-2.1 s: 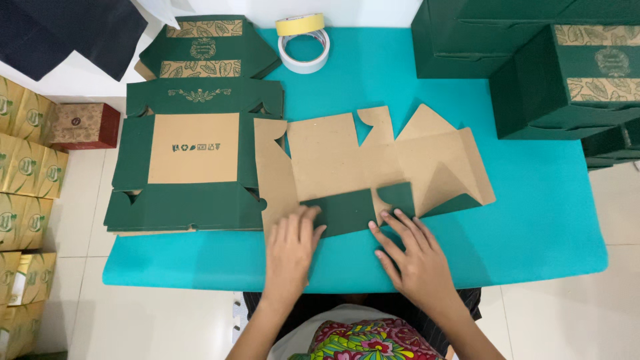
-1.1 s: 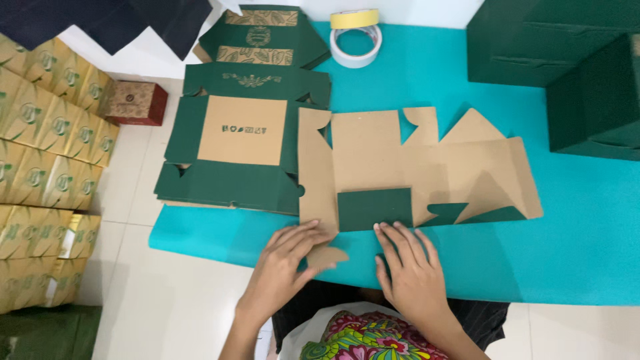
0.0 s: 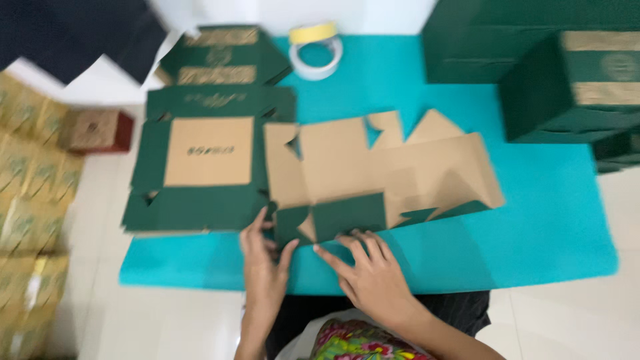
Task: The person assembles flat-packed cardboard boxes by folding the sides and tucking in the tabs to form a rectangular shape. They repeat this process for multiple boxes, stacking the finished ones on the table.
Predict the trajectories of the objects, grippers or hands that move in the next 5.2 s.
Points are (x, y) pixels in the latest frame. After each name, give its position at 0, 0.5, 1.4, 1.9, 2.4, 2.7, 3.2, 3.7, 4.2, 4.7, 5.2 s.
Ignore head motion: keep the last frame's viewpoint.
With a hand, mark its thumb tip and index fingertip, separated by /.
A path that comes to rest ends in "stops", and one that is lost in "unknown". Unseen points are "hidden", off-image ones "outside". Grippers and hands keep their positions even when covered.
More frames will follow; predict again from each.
green and brown cardboard box: (372, 175) (387, 184) (384, 189) (436, 196) (420, 198) (416, 197) (410, 196) (411, 197) (414, 196) (395, 191) (379, 194)
left hand: (296, 241)/(263, 209) (287, 212)/(290, 181) (323, 128)/(337, 97) (316, 249)/(335, 241) (332, 268)/(343, 227) (314, 227)/(316, 225) (318, 214)/(307, 208) (318, 239)/(330, 219) (351, 237)/(363, 206) (339, 230)/(349, 217) (339, 250)/(350, 228)
right hand: (342, 272)/(315, 247) (493, 216)/(475, 200) (413, 287)/(416, 286) (330, 251)/(337, 247) (365, 263)/(360, 221) (367, 236)/(365, 216) (360, 223)/(353, 222) (347, 255)/(350, 221) (404, 245)/(390, 228) (394, 228)/(384, 225) (363, 221)/(381, 186)

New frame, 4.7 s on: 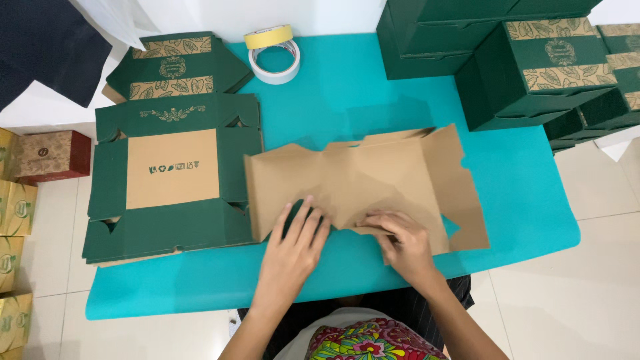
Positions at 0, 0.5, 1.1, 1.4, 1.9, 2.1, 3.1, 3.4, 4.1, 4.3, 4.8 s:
green and brown cardboard box: (370, 190) (355, 194) (355, 196) (350, 196) (349, 196) (348, 196) (346, 191) (345, 189) (343, 189) stops
left hand: (317, 235)/(326, 220) (319, 254)/(328, 231) (322, 251)/(328, 232) (360, 260)/(362, 239) (356, 255)/(361, 233) (352, 259)/(359, 247) (377, 248)/(374, 219) (394, 248)/(393, 216) (415, 252)/(420, 211) (414, 254)/(425, 216) (415, 254)/(438, 217)
right hand: (372, 227)/(362, 225) (342, 222)/(356, 185) (367, 229)/(382, 192) (422, 237)/(415, 218) (433, 232)/(425, 216) (429, 231)/(422, 213) (419, 239)/(413, 215) (414, 244)/(406, 217) (489, 245)/(462, 219) (472, 230)/(457, 215) (452, 198)/(462, 197)

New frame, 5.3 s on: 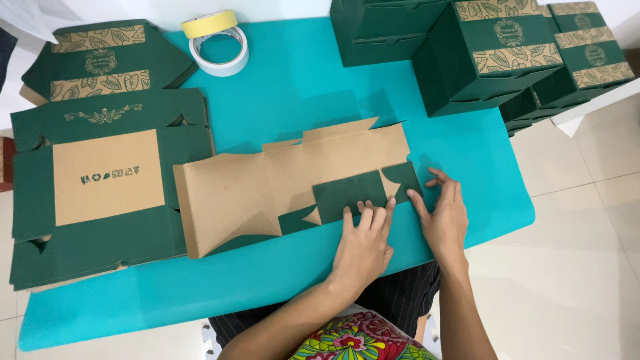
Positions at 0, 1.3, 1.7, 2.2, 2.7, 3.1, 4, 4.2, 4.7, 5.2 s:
green and brown cardboard box: (300, 187) (300, 181) (262, 191) (262, 190) (258, 190) (255, 189) (252, 189) (252, 189) (253, 188) (248, 191)
left hand: (383, 244)/(392, 202) (233, 243)/(233, 245) (194, 257)/(171, 243) (291, 210)/(279, 198) (306, 215)/(304, 213) (304, 214)/(301, 217) (306, 217)/(306, 219) (306, 218)/(306, 220) (305, 217)/(305, 219) (300, 225)/(294, 208)
right hand: (411, 190)/(431, 177) (401, 206)/(428, 185) (370, 213)/(394, 186) (383, 208)/(390, 211) (360, 203)/(365, 209) (359, 208)/(363, 204) (360, 208)/(350, 211) (357, 209)/(348, 211) (355, 207)/(351, 209) (346, 217)/(339, 216)

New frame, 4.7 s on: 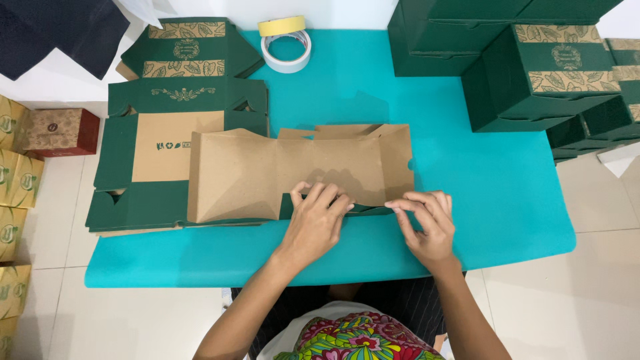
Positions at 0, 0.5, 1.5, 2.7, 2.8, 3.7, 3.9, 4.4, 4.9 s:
green and brown cardboard box: (303, 173) (300, 174) (327, 157) (350, 154) stops
left hand: (347, 206)/(346, 209) (344, 210)/(340, 194) (333, 214)/(331, 212) (338, 209)/(350, 203) (338, 210)/(349, 204) (339, 205)/(350, 205) (335, 200)/(347, 200) (344, 203)/(347, 199) (335, 201)/(339, 201)
right hand: (396, 204)/(391, 204) (386, 211)/(381, 209) (383, 212)/(379, 210) (379, 215)/(374, 216) (379, 215)/(374, 216) (376, 212)/(368, 210) (372, 217)/(365, 215) stops

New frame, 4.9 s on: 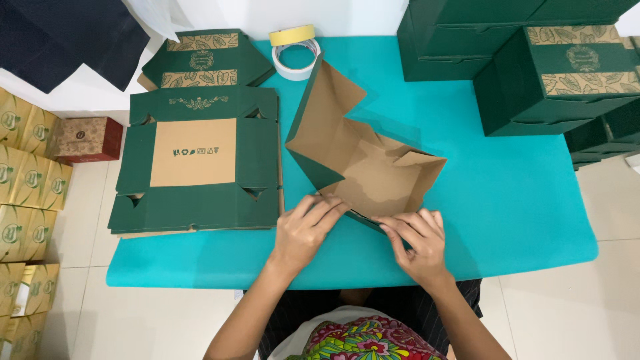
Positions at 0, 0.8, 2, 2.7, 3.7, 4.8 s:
green and brown cardboard box: (358, 160) (367, 160) (362, 139) (380, 148) (390, 153) (379, 153)
left hand: (342, 205)/(346, 205) (382, 247)/(387, 224) (335, 221)/(336, 209) (336, 197)/(325, 205) (349, 209)/(364, 203) (351, 209)/(361, 211)
right hand: (384, 221)/(376, 221) (445, 187)/(447, 159) (402, 189)/(402, 167) (409, 198)/(411, 200) (403, 203)/(402, 204) (400, 202)/(390, 210)

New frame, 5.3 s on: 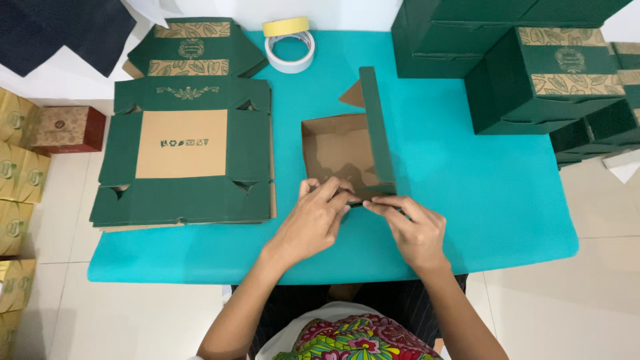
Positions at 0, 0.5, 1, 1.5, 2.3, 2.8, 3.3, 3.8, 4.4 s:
green and brown cardboard box: (352, 150) (348, 155) (351, 157) (350, 159) (350, 158) (357, 181) (357, 193) (360, 197) (358, 201)
left hand: (348, 210)/(350, 208) (304, 210)/(309, 206) (290, 228)/(302, 226) (321, 213)/(315, 221) (347, 217)/(343, 217) (315, 215)/(295, 173) (316, 216)/(270, 170) (286, 185)/(303, 159) (296, 229)/(308, 203)
right hand: (382, 201)/(370, 208) (382, 202)/(376, 201) (383, 200)/(375, 194) (377, 205)/(372, 204) (375, 211)/(367, 211) (400, 199)/(396, 197) (398, 200)/(425, 200) (435, 177)/(431, 157) (421, 227)/(402, 201)

